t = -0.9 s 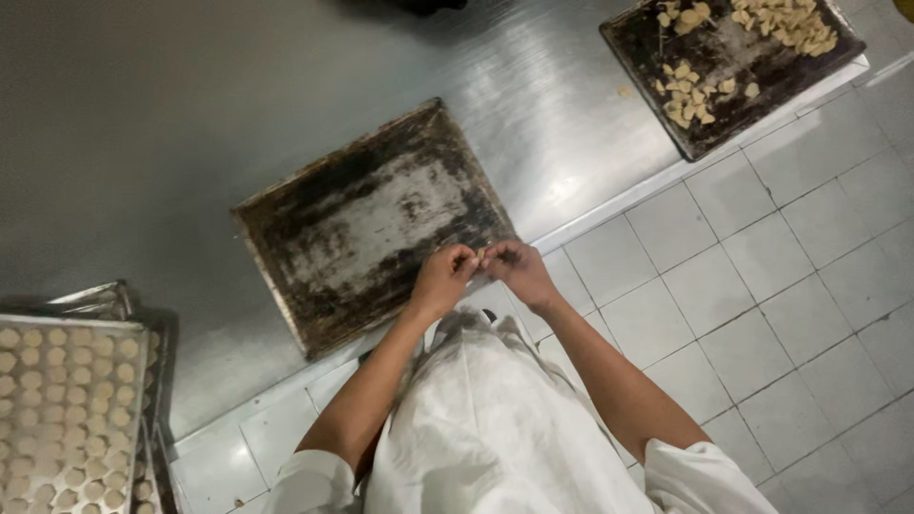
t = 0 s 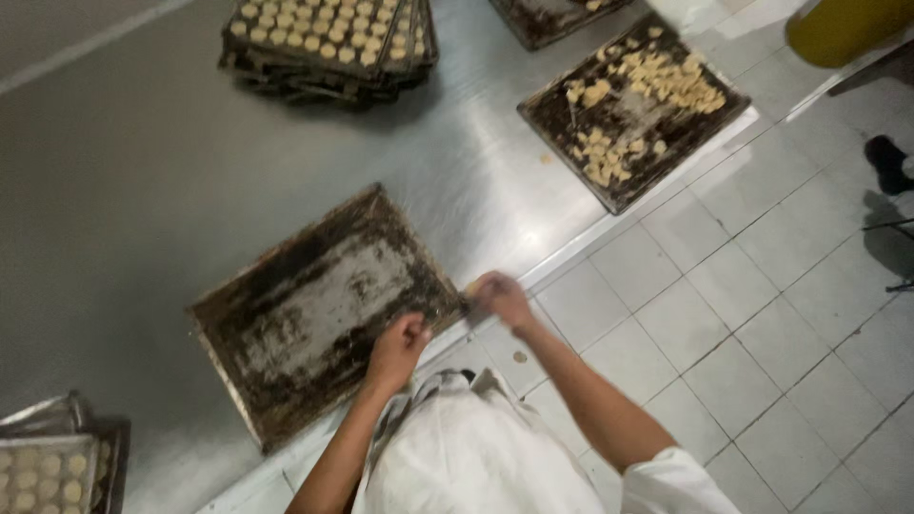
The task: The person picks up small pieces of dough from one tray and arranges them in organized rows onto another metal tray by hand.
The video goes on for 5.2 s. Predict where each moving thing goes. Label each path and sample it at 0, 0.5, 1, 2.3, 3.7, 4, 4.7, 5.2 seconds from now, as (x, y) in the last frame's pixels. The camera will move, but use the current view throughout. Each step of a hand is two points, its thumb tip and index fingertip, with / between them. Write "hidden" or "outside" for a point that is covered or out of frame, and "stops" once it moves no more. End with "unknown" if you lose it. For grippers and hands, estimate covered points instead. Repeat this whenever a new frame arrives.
empty dark metal baking tray: (326, 314) (326, 314) (328, 311) (309, 299) (250, 248) stops
small dough piece: (473, 290) (577, 115) (577, 115) (577, 115) (577, 115) (577, 115) (577, 115) hidden
thin white stick with dark tip: (573, 116) (573, 116) (573, 116) (573, 116) (573, 116) (555, 124) (484, 140) (432, 140)
left hand: (427, 335)/(421, 321) (396, 370)/(393, 362) (259, 423)/(234, 417) (305, 359)/(281, 344) (487, 213)/(485, 188) (488, 200)/(484, 194) (484, 145)/(483, 149) (513, 175)/(506, 142)
right hand: (477, 296)/(476, 288) (517, 231)/(514, 229) (450, 298)/(452, 286) (459, 281)/(456, 277) (540, 192)/(542, 181) (545, 145)/(550, 139) (500, 157)/(498, 163) (533, 163)/(532, 146)

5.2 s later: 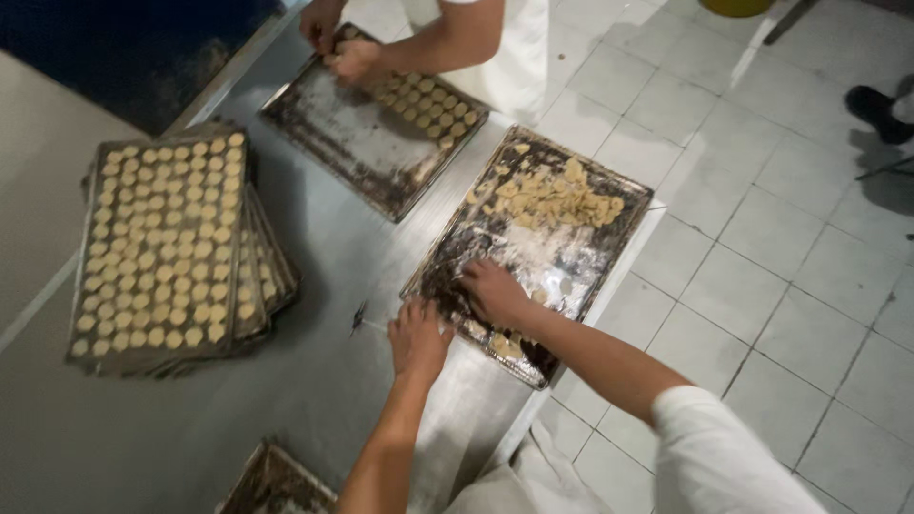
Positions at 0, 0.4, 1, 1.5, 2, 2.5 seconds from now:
pile of loose dough pieces: (550, 200) (541, 210) (527, 263) (521, 285) (519, 300) (527, 282)
right hand: (472, 297)/(462, 280) (557, 202)/(575, 169) (575, 226)/(582, 205) (500, 179)/(512, 137) (487, 289)/(478, 283) (483, 323)/(479, 310)

